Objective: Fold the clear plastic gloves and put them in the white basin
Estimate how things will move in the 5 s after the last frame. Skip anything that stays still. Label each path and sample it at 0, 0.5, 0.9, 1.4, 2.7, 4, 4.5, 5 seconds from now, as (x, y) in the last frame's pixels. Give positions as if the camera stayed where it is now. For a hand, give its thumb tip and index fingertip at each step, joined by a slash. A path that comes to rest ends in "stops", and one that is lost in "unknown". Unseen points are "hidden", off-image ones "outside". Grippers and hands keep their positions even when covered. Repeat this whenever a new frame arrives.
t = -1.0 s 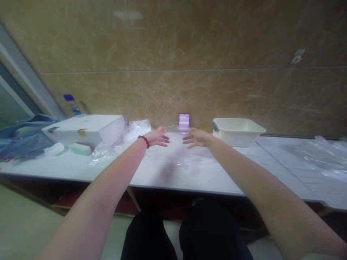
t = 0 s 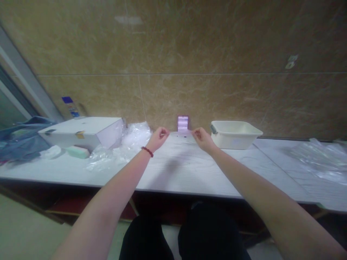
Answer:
clear plastic glove: (181, 139) (180, 158) (180, 154) (183, 156) (177, 159) (179, 161) (180, 161) (184, 160)
left hand: (168, 135)/(167, 134) (169, 169)/(169, 170) (183, 164)/(182, 163) (190, 170)/(187, 160) (163, 155)/(163, 155) (166, 161)/(168, 156) (168, 162)/(169, 157) (176, 160)/(177, 154)
right hand: (192, 135)/(193, 134) (193, 170)/(192, 169) (186, 157)/(186, 156) (191, 154)/(192, 149) (180, 176)/(178, 165) (181, 157)/(177, 158) (176, 160)/(175, 156) (195, 146)/(197, 144)

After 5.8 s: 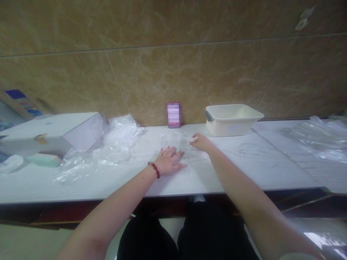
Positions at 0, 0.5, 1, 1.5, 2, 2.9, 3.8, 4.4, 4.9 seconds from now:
clear plastic glove: (182, 152) (180, 151) (181, 153) (180, 154) (180, 154) (179, 154) (177, 157) (174, 153) (175, 158)
left hand: (184, 166)/(182, 153) (184, 137)/(180, 136) (178, 144)/(179, 138) (177, 145)/(177, 144) (179, 149)/(181, 144) (180, 169)/(183, 150) (181, 154)/(182, 145) (162, 165)/(164, 159) (163, 178)/(164, 166)
right hand: (190, 143)/(193, 138) (186, 141)/(187, 136) (189, 147)/(187, 145) (186, 149)/(186, 144) (187, 153)/(185, 146) (189, 160)/(187, 159) (190, 167)/(187, 169) (189, 165)/(189, 161) (190, 171)/(187, 171)

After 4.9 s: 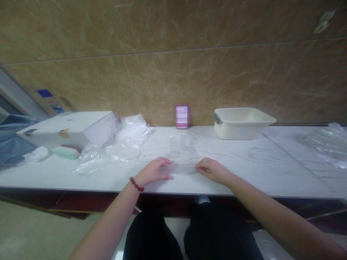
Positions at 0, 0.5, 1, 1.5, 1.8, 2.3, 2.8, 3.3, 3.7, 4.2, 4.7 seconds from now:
left hand: (171, 176)/(173, 165) (178, 161)/(180, 156) (182, 173)/(181, 157) (173, 166)/(172, 155) (173, 166)/(173, 155) (182, 159)/(181, 149) (164, 180)/(170, 170) (172, 165)/(174, 164) (171, 167)/(174, 166) (173, 153)/(173, 153) (171, 149)/(170, 147)
right hand: (198, 171)/(195, 172) (190, 153)/(189, 147) (185, 164)/(187, 151) (184, 154)/(184, 146) (185, 153)/(184, 145) (194, 140)/(196, 138) (198, 178)/(193, 177) (200, 173)/(196, 164) (199, 169)/(193, 166) (194, 156)/(194, 157) (192, 151)/(194, 152)

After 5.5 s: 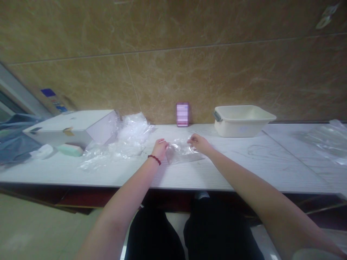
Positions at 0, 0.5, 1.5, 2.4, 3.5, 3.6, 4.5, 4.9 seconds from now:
left hand: (167, 143)/(164, 139) (166, 149)/(166, 143) (172, 141)/(171, 140) unknown
right hand: (188, 142)/(190, 142) (189, 141)/(191, 142) (190, 142)/(190, 142) (188, 145)/(185, 141) (194, 145)/(194, 141) stops

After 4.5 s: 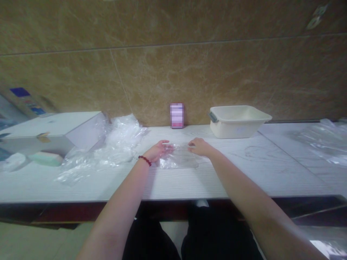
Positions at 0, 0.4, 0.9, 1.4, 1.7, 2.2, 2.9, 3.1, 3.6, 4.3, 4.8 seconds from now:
left hand: (169, 150)/(169, 142) (169, 151)/(172, 148) (170, 149)/(172, 146) (169, 149)/(170, 144) (165, 145)/(163, 138) (158, 149)/(157, 144) (162, 151)/(164, 149) (162, 152)/(163, 149) (174, 152)/(178, 148) (173, 160)/(169, 150) (179, 152)/(178, 144)
right hand: (188, 149)/(189, 146) (190, 150)/(190, 148) (188, 144)/(188, 143) (186, 143)/(186, 142) (185, 144)/(186, 142) (186, 144)/(186, 142) (183, 143)/(182, 143) (175, 155)/(173, 150) (176, 158)/(173, 149) (179, 152)/(179, 144) (181, 152)/(181, 143)

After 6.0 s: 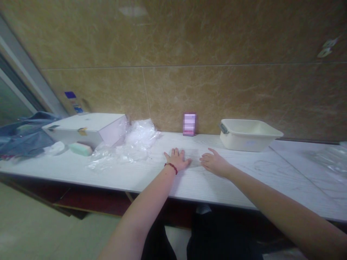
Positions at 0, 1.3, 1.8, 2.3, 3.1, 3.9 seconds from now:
left hand: (191, 159)/(183, 150) (181, 147)/(186, 145) (180, 145)/(185, 141) (184, 152)/(187, 146) stops
right hand: (204, 165)/(202, 166) (196, 147)/(195, 148) (197, 146)/(194, 147) (194, 152)/(194, 151) (195, 148)/(195, 154) (196, 149)/(195, 148)

